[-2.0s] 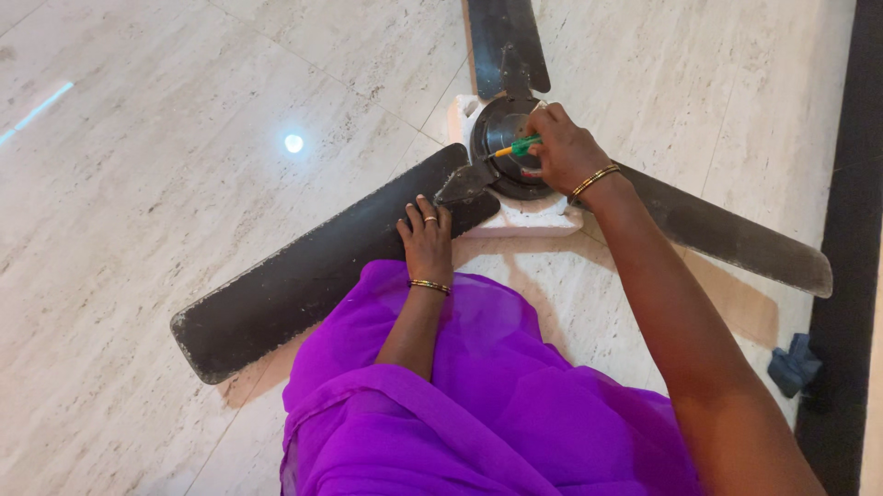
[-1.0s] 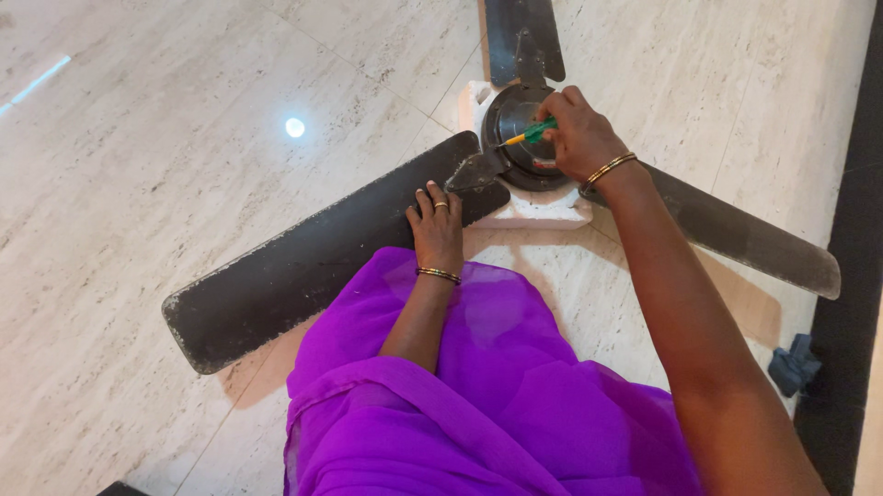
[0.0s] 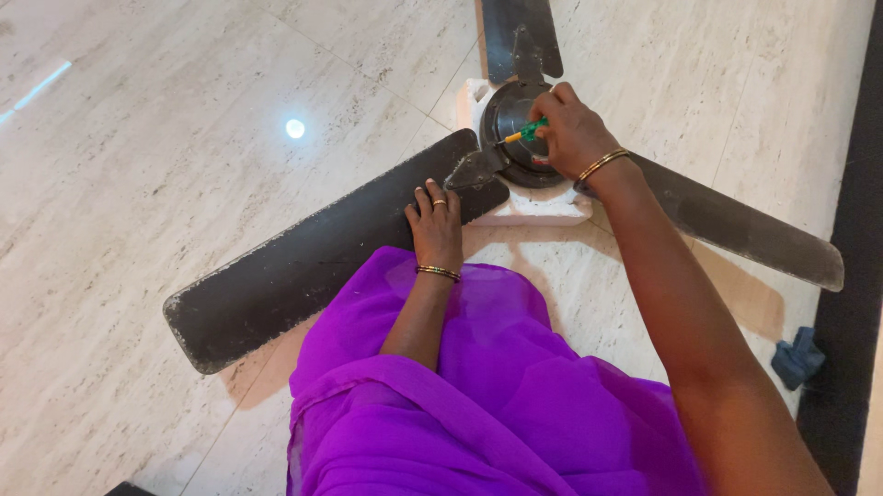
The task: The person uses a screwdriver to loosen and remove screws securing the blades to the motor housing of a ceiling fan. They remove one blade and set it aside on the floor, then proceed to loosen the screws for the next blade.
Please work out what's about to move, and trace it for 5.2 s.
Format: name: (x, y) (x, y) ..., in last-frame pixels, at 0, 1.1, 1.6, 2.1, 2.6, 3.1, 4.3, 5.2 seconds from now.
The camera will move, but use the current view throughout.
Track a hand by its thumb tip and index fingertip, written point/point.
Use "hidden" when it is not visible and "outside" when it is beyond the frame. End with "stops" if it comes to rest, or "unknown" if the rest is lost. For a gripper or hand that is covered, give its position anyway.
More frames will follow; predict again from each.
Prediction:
green-handled screwdriver: (528, 132) (530, 133) (531, 132) (526, 139) (533, 132) (543, 137) (560, 148) (553, 154)
right hand: (538, 132)/(537, 120) (540, 126)/(544, 109) (549, 133)/(547, 112) (530, 123)/(553, 108) (544, 133)/(545, 121) (553, 119)/(573, 123) (577, 157)/(576, 140) (565, 160)/(571, 143)

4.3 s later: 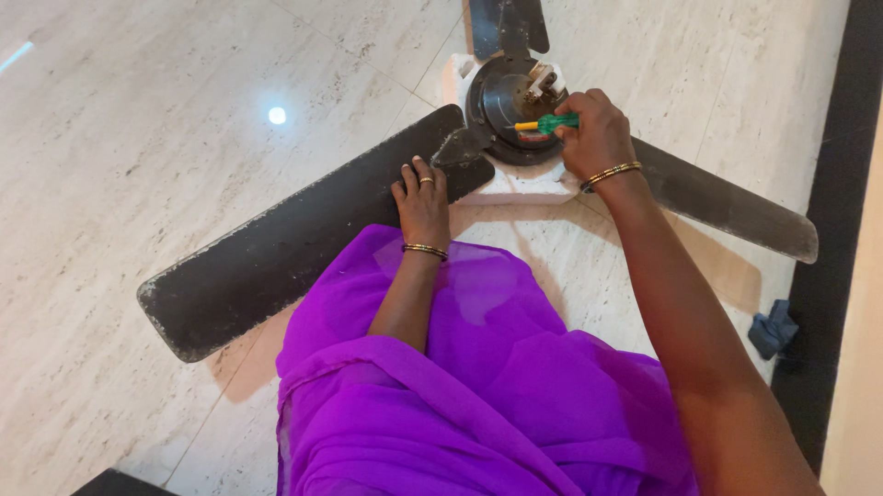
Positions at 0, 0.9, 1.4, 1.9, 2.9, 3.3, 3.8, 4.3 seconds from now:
green-handled screwdriver: (546, 124) (539, 130) (539, 130) (538, 131) (526, 128) stops
right hand: (563, 133)/(562, 116) (551, 136)/(557, 118) (552, 134)/(559, 119) (549, 129)/(559, 115) (531, 121)/(568, 120) (530, 124)/(543, 104) (548, 129)/(551, 100) (533, 101)/(556, 93)

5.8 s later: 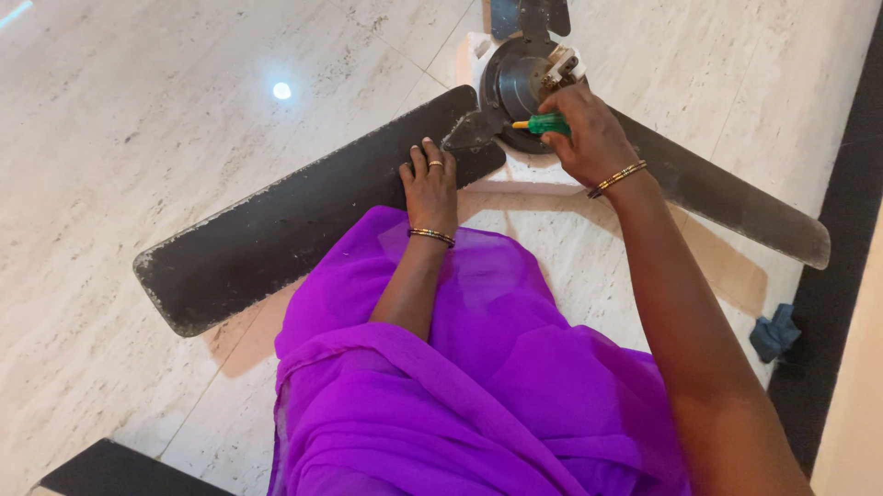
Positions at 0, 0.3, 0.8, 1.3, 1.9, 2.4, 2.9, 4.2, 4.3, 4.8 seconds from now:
green-handled screwdriver: (538, 124) (541, 121) (544, 177) (580, 259) (548, 315) (518, 305) (560, 310) (488, 199) (483, 201) (494, 206)
left hand: (444, 175)/(443, 150) (443, 178)/(440, 152) (441, 176)/(441, 149) (447, 193)/(449, 166) (537, 314)/(543, 293) (531, 309)/(531, 298) (585, 313)/(572, 305) (507, 203)/(503, 201) (502, 206)/(498, 204) (507, 210)/(495, 205)
right hand: (542, 136)/(547, 110) (545, 127)/(560, 105) (552, 188)/(566, 178) (589, 271)/(600, 270) (557, 344)/(574, 311) outside outside (576, 222)/(586, 216) (564, 220)/(579, 211) (547, 220)/(574, 199)

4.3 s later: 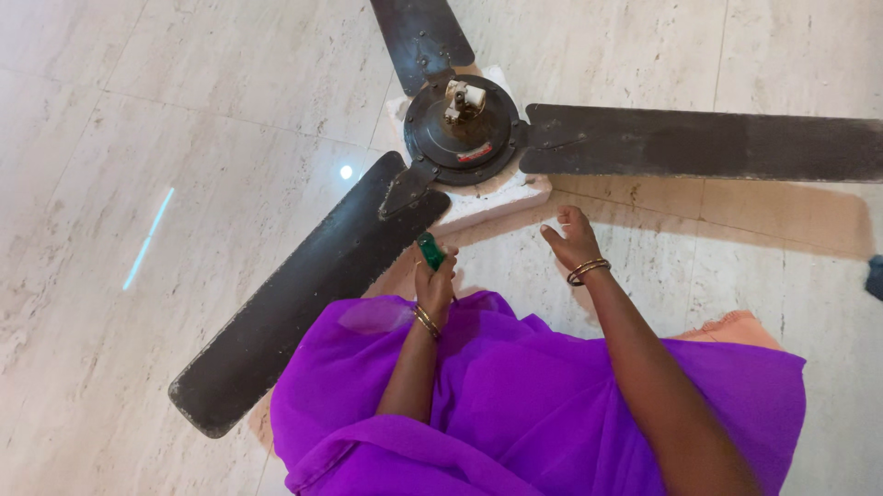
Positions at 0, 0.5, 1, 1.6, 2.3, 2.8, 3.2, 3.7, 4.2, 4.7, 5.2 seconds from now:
green-handled screwdriver: (433, 256) (455, 252) (457, 248) (451, 248) (449, 241) (446, 247) (447, 244) (441, 253) (478, 293) (531, 290) (612, 266)
dark three-blade ceiling fan: (462, 130) (462, 130) (480, 127) (474, 128) (469, 133) (469, 138) (476, 150) stops
white styrofoam block: (493, 198) (493, 198) (505, 199) (500, 199) (493, 205) (489, 215) (491, 226) (487, 225) (493, 221) stops
left hand: (452, 254)/(451, 252) (467, 251)/(457, 249) (471, 254)/(462, 253) (467, 253)/(458, 248) (463, 245)/(460, 249) (459, 254)/(458, 256) (460, 254)/(456, 256) (456, 244)/(451, 246) (498, 281)/(485, 255) (506, 318)/(475, 287) (462, 325)/(420, 288)
right hand: (543, 229)/(562, 210) (532, 233)/(556, 198) (531, 224)/(557, 194) (533, 213)/(550, 184) (526, 209)/(538, 192) (524, 214)/(540, 193) (525, 225)/(542, 205) (526, 237)/(549, 211) (501, 304)/(505, 270) (525, 298)/(530, 282) (605, 273)/(614, 253)

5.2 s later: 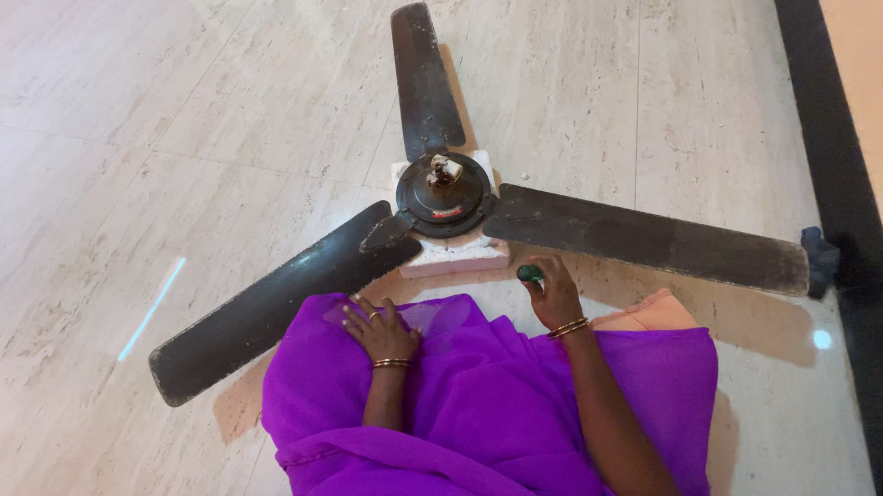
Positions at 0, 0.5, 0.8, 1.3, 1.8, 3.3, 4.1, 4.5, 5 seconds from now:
green-handled screwdriver: (528, 274) (557, 276) (574, 288) (530, 296) (519, 281) (455, 280) (497, 163) stops
left hand: (418, 332)/(383, 299) (454, 374)/(419, 345) (478, 393)/(451, 370) (478, 394)/(470, 383) (439, 354)/(437, 353) (460, 294)/(455, 277) (437, 275)/(432, 256) (440, 269)/(434, 250) (443, 267)/(436, 252)
right hand: (523, 279)/(529, 263) (551, 282)/(558, 266) (558, 291)/(566, 281) (514, 304)/(520, 293) (508, 290)/(511, 276) (446, 280)/(453, 265) (491, 159)/(516, 151) stops

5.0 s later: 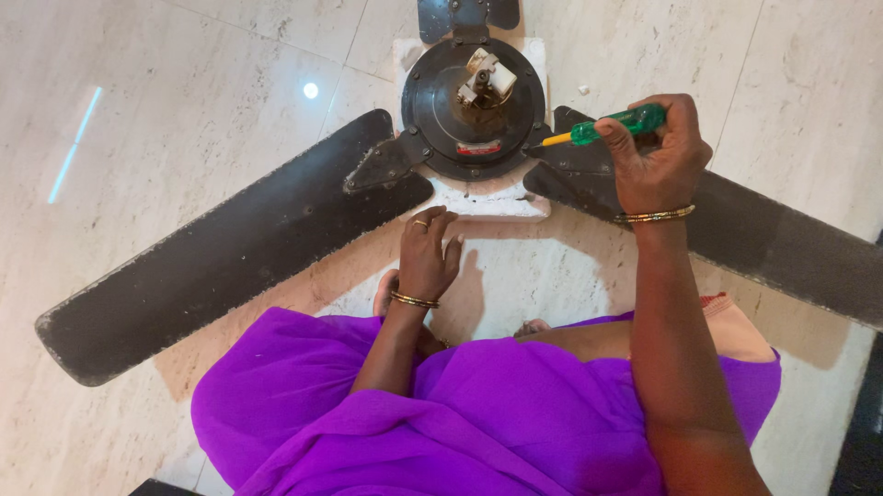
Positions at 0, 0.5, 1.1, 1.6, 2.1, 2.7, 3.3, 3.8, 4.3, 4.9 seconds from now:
green-handled screwdriver: (596, 131) (592, 134) (586, 132) (591, 133) (586, 134) (581, 134) (578, 142) (589, 128) (569, 134) (578, 129)
right hand: (599, 124)/(638, 117) (587, 130)/(633, 123) (580, 123)/(607, 113) (588, 125)/(628, 122) (584, 128)/(629, 129) (578, 131)/(624, 131) (532, 146)/(550, 137) (531, 134)/(549, 133) (517, 144)/(541, 139) (523, 137)/(546, 130)

